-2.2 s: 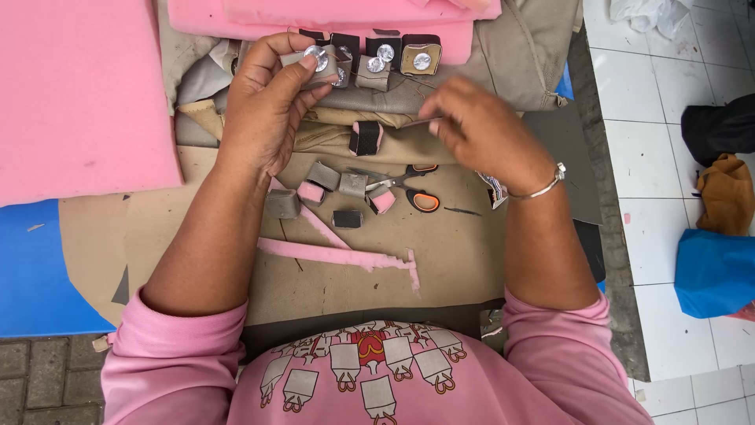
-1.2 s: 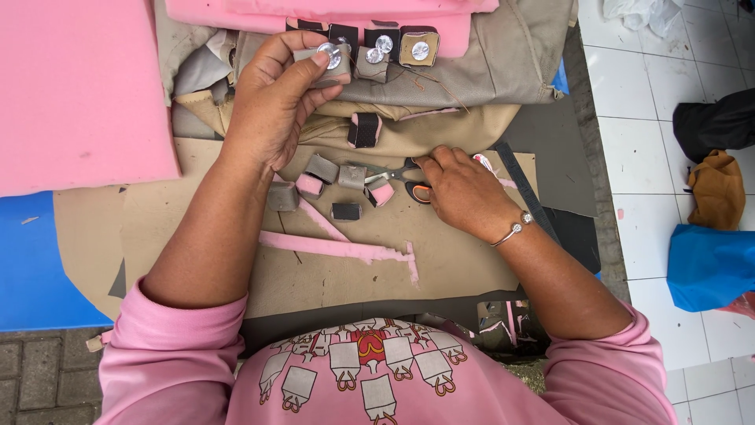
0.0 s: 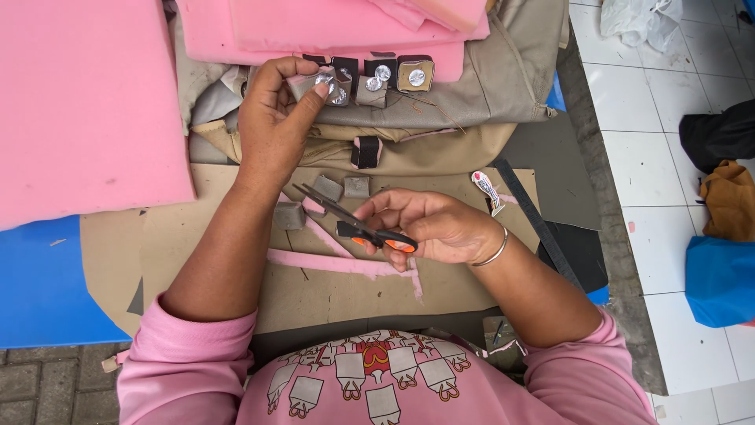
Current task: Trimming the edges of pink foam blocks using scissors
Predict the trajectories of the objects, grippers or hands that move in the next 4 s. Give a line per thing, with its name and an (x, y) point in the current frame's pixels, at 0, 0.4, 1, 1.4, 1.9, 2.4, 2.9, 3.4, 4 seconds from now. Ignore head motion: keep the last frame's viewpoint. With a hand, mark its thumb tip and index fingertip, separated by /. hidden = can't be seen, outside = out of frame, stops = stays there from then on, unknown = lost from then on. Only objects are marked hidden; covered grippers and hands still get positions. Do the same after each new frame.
grey foam block with silver button: (311, 86) (310, 88) (320, 88) (333, 96) (345, 111) (350, 117) (349, 118) (349, 119) (294, 64)
black and orange scissors: (357, 226) (369, 164) (373, 159) (376, 156) (383, 153) (390, 149) (388, 151) (390, 149) (398, 152)
left hand: (322, 88)/(313, 70) (322, 89)/(310, 70) (331, 92)/(322, 76) (345, 101)/(335, 85) (359, 113)/(350, 99) (364, 119)/(355, 105) (363, 120)/(356, 106) (364, 121)/(357, 107) (297, 67)/(276, 55)
right hand: (397, 237)/(360, 217) (375, 186)/(356, 171) (374, 185)/(359, 171) (373, 183)/(361, 166) (378, 177)/(366, 164) (386, 171)/(372, 167) (383, 176)/(376, 172) (385, 171)/(379, 170) (384, 175)/(381, 140)

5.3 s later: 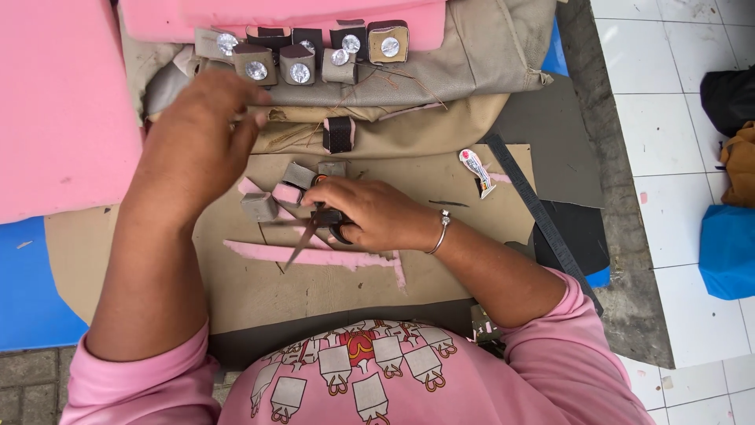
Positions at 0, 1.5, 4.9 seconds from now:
black and orange scissors: (317, 224) (362, 129) outside
black-wrapped pink foam block: (339, 133) (336, 152) hidden
left hand: (261, 116)/(267, 103) (344, 178)/(319, 157) unknown
right hand: (348, 227)/(310, 202) (359, 162)/(356, 118) outside

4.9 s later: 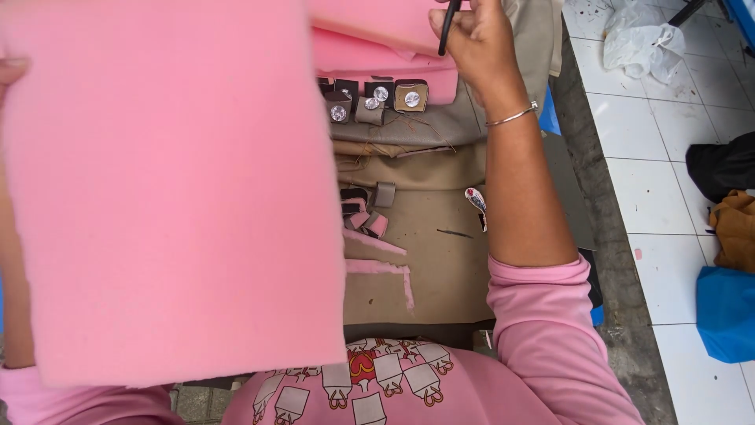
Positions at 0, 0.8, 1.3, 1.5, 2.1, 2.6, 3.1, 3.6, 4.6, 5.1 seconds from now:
black and orange scissors: (447, 26) (491, 59) (463, 118) (454, 125) (441, 180) (439, 159) (439, 163) (442, 163) (444, 161) (451, 159)
pink foam sheet: hidden (287, 178) (340, 131) (336, 103) (317, 100) (314, 102) (321, 106) (325, 108) (331, 117) (335, 117)
right hand: (434, 14)/(445, 0) (461, 73)/outside (448, 134)/(449, 109) (440, 152)/(438, 119) (429, 181)/(421, 145) (436, 160)/(429, 135) (429, 162)/(433, 136) (432, 160)/(435, 138) (437, 157)/(431, 138) (448, 154)/(429, 136)

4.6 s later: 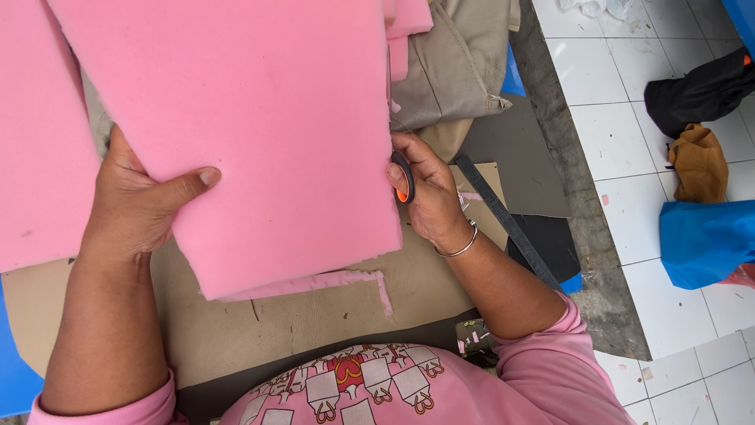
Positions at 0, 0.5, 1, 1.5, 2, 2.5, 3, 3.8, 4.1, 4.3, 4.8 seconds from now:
black and orange scissors: (399, 168) (406, 166) (398, 171) (406, 176) (410, 175) (390, 161) (385, 150) (409, 160) (403, 161) (413, 159) (415, 158)
pink foam sheet: (254, 132) (259, 132) (250, 130) (258, 134) (265, 139) (239, 130) (225, 120) (265, 132) (266, 131) (275, 137) (282, 146)
left hand: (214, 174)/(165, 102) (208, 167)/(160, 105) (209, 172)/(158, 101) (219, 183)/(175, 106) (226, 189)/(195, 114) (188, 167)/(144, 99) (170, 153)/(122, 93) (218, 173)/(180, 113) (221, 171)/(182, 109) (228, 182)/(196, 120) (235, 190)/(215, 125)
right hand: (390, 165)/(381, 140) (400, 164)/(378, 139) (388, 173)/(380, 141) (390, 171)/(378, 149) (395, 165)/(382, 145) (393, 169)/(372, 130) (394, 174)/(385, 144) (405, 161)/(396, 137) (396, 160)/(398, 137) (407, 157)/(400, 131) (409, 154)/(406, 123)

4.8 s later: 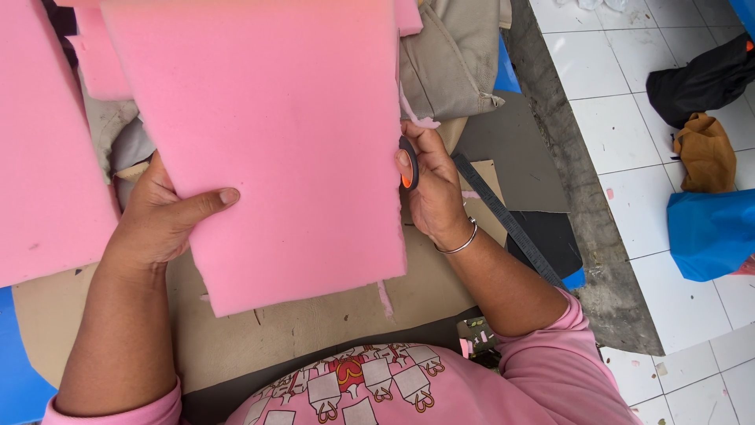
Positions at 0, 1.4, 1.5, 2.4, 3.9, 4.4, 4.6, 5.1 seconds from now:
black and orange scissors: (407, 158) (417, 153) (412, 153) (416, 126) (398, 135) (399, 132) (403, 139) (405, 137)
pink foam sheet: (276, 151) (288, 172) (285, 170) (272, 151) (260, 121) (257, 118) (265, 128) (267, 139)
left hand: (231, 196)/(210, 133) (239, 213)/(234, 154) (239, 212)/(234, 153) (212, 198)/(200, 135) (229, 189)/(213, 142) (212, 189)/(208, 144) (231, 196)/(227, 153) (234, 201)/(235, 160)
right hand: (401, 154)/(397, 124) (410, 147)/(405, 124) (405, 148)/(405, 125) (415, 143)/(408, 119) (394, 167)/(403, 135) stops

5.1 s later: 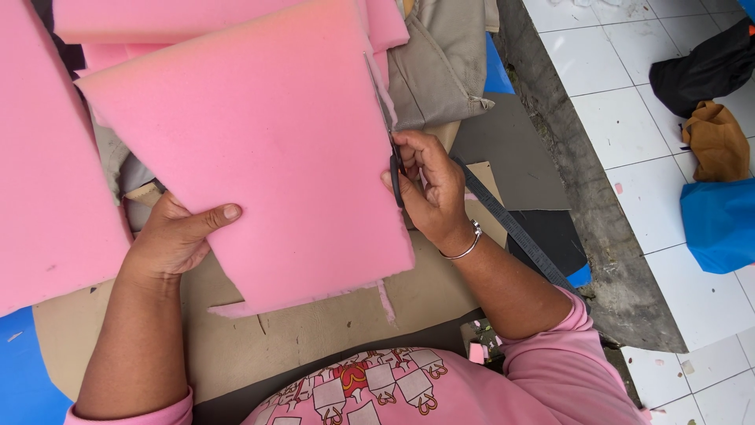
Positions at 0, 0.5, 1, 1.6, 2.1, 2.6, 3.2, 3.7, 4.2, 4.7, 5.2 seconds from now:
black and orange scissors: (393, 144) (396, 139) (398, 141) (407, 130) (377, 146) (383, 143) (393, 148) (395, 148) (379, 129) (363, 107) (368, 103)
pink foam sheet: (264, 153) (277, 167) (284, 180) (286, 190) (229, 128) (247, 133) (272, 150) (285, 162) (274, 164) (266, 167) (270, 181)
left hand: (235, 215)/(236, 175) (243, 222)/(245, 181) (246, 227)/(249, 182) (242, 227)/(247, 185) (204, 191)/(191, 146) (218, 196)/(207, 150) (244, 203)/(233, 165) (251, 208)/(244, 170) (247, 200)/(240, 168) (233, 198)/(227, 168) (232, 199)/(225, 168)
right hand: (387, 172)/(395, 140) (390, 167)/(400, 139) (394, 167)/(402, 137) (407, 155)/(413, 132) (377, 178)/(382, 142) (387, 176)/(390, 142) (389, 171)/(395, 143) (388, 179)/(394, 142) (378, 151)/(381, 123) (360, 127)/(364, 102) (365, 118)/(372, 94)

